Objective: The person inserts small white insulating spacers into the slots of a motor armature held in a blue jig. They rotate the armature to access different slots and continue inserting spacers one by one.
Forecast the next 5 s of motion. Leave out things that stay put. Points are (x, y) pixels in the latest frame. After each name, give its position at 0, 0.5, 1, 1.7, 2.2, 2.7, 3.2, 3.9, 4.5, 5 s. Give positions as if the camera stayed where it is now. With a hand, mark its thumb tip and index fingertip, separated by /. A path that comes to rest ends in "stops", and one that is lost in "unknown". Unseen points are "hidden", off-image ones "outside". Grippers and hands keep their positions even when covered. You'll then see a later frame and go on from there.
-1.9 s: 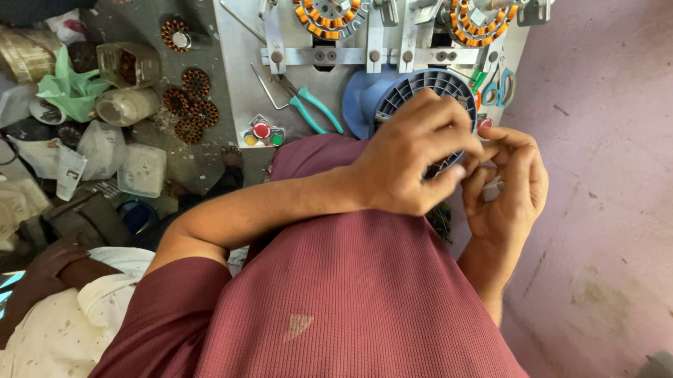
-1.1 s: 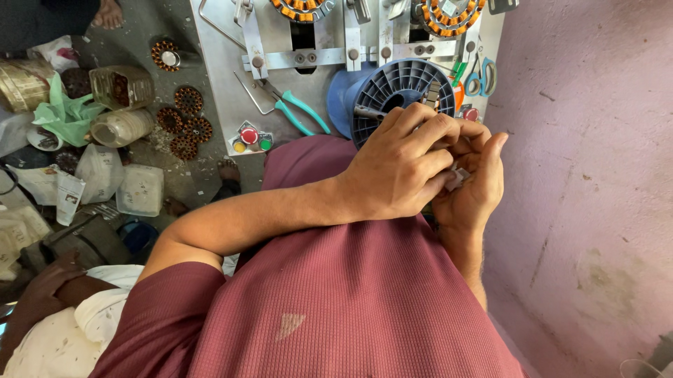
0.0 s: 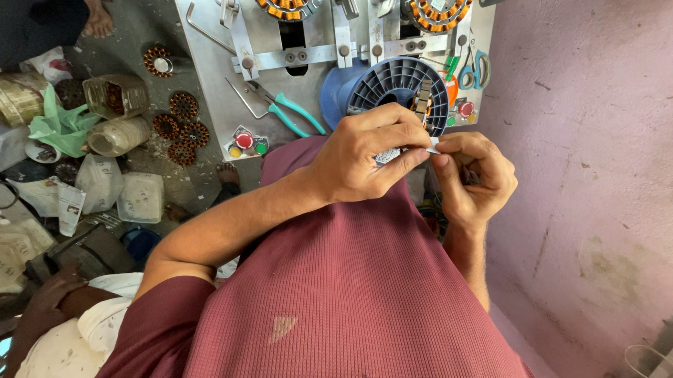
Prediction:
copper-wound motor armature: (422, 105) (422, 105) (418, 125) (421, 119) (419, 116) (421, 118) (425, 111) (433, 99) stops
small white spacer: (432, 148) (427, 146) (430, 120) (427, 123) (425, 125) hidden hidden hidden hidden hidden
small white spacer: hidden hidden hidden hidden hidden hidden hidden (440, 144) (442, 149) (427, 148)
left hand: (425, 155)/(426, 144) (412, 154)/(418, 146) (415, 166)/(438, 85) (418, 166)/(434, 81) (404, 124)/(407, 114) (406, 129)/(409, 118) (430, 147)/(437, 128) (437, 141)/(439, 129) (436, 154)/(437, 147) (422, 148)/(425, 145)
right hand: (436, 147)/(447, 145) (428, 146)/(442, 136) (435, 124)/(444, 115) (428, 127)/(436, 120) (428, 128)/(438, 121) (423, 131)/(431, 122) (522, 127)/(452, 93) (444, 147)/(455, 143) (448, 153)/(454, 150) (425, 150)/(442, 138)

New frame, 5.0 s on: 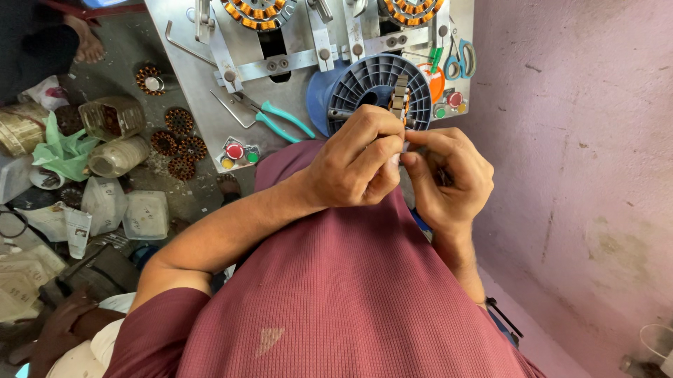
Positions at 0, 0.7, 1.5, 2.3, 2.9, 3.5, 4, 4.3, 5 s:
copper-wound motor armature: (400, 103) (396, 127) (401, 117) (399, 120) (401, 97) (401, 97) (401, 97) (401, 97) (399, 121)
small white spacer: (405, 147) (405, 123) (410, 121) hidden hidden hidden hidden hidden hidden
small white spacer: hidden hidden hidden hidden hidden (441, 159) (422, 142) (419, 143) (419, 108)
left hand: (398, 147)/(400, 144) (415, 168)/(411, 87) (394, 148)/(402, 81) (388, 130)/(389, 121) (426, 165)/(429, 147) (435, 157)/(429, 150) (416, 146)/(415, 138) (407, 150)/(413, 140) (402, 176)/(407, 62)
right hand: (405, 148)/(419, 134) (414, 125)/(419, 118) (414, 125)/(424, 113) (407, 129)/(415, 121) (522, 122)/(446, 107) (486, 146)/(437, 134) (430, 140)/(437, 137) (423, 146)/(432, 141) (424, 115)/(430, 100)

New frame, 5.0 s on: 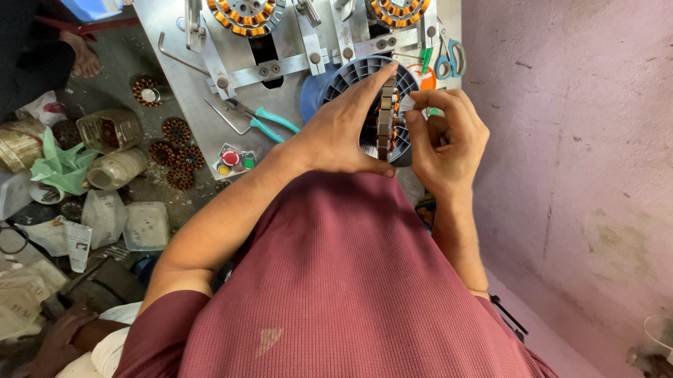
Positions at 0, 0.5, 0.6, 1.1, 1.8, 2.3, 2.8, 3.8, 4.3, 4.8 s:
copper-wound motor armature: (387, 118) (383, 121) (381, 120) (387, 116) (386, 116) (384, 91) (384, 91) (384, 91) (385, 118) (383, 121)
small white spacer: (407, 104) (393, 128) (394, 127) (401, 123) hidden hidden hidden hidden hidden hidden
small white spacer: hidden hidden hidden hidden hidden hidden (419, 130) (397, 142) (399, 108) (400, 115)
left hand: (394, 173)/(393, 59) (394, 156)/(389, 84) (392, 155)/(390, 83) (384, 136)/(378, 91) (376, 129)/(381, 117) (409, 150)/(414, 132) (411, 130)/(412, 113) (392, 147)/(389, 145) (399, 167)/(400, 70) (403, 156)/(400, 82)
right hand: (413, 111)/(417, 96) (398, 123)/(396, 118) (399, 126)/(396, 120) (409, 131)/(419, 111) (401, 129)/(407, 118) (486, 107)/(424, 92) (423, 138)/(428, 132) (402, 143)/(414, 138) (409, 113)/(414, 103) (405, 123)/(399, 117)

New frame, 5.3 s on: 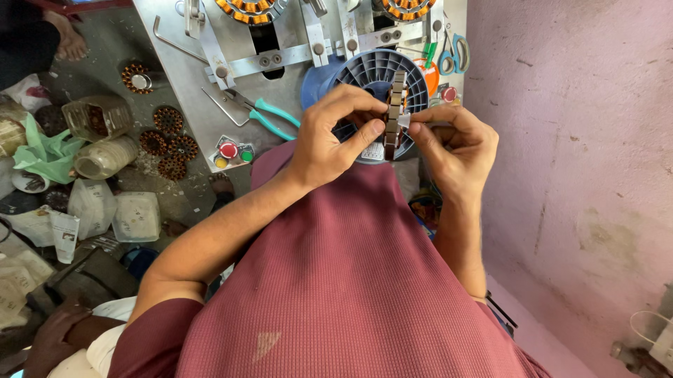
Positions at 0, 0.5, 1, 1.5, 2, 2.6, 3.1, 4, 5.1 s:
copper-wound motor armature: (395, 116) (396, 116) (394, 93) (394, 93) (394, 93) (394, 93) (393, 119) stops
small white spacer: hidden hidden hidden (433, 156) (417, 144) (405, 153) (408, 104) (406, 122) hidden
left hand: (381, 129)/(382, 107) (382, 126)/(387, 114) (419, 158)/(426, 138) (429, 164)/(419, 152) (411, 145)/(412, 132) (393, 158)/(394, 155) (401, 168)/(415, 70) (398, 146)/(393, 86) (382, 121)/(387, 114)
right hand: (412, 123)/(420, 114) (402, 126)/(410, 116) (508, 100)/(437, 89) (477, 123)/(432, 113) (417, 145)/(432, 141) (407, 153)/(416, 141) (415, 108)/(418, 99) (414, 128)/(425, 107) (406, 120)/(412, 116)

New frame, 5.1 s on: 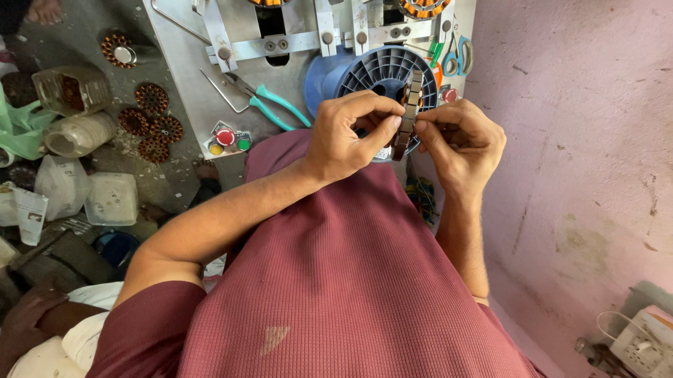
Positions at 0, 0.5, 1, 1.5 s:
copper-wound motor armature: (409, 113) (411, 110) (416, 96) (416, 96)
left hand: (396, 119)/(401, 112) (400, 129)/(398, 118) (439, 178)/(440, 169) (419, 151)/(424, 131)
right hand: (418, 120)/(425, 116) (420, 126)/(426, 123) (514, 139)/(444, 117) (419, 158)/(433, 163)

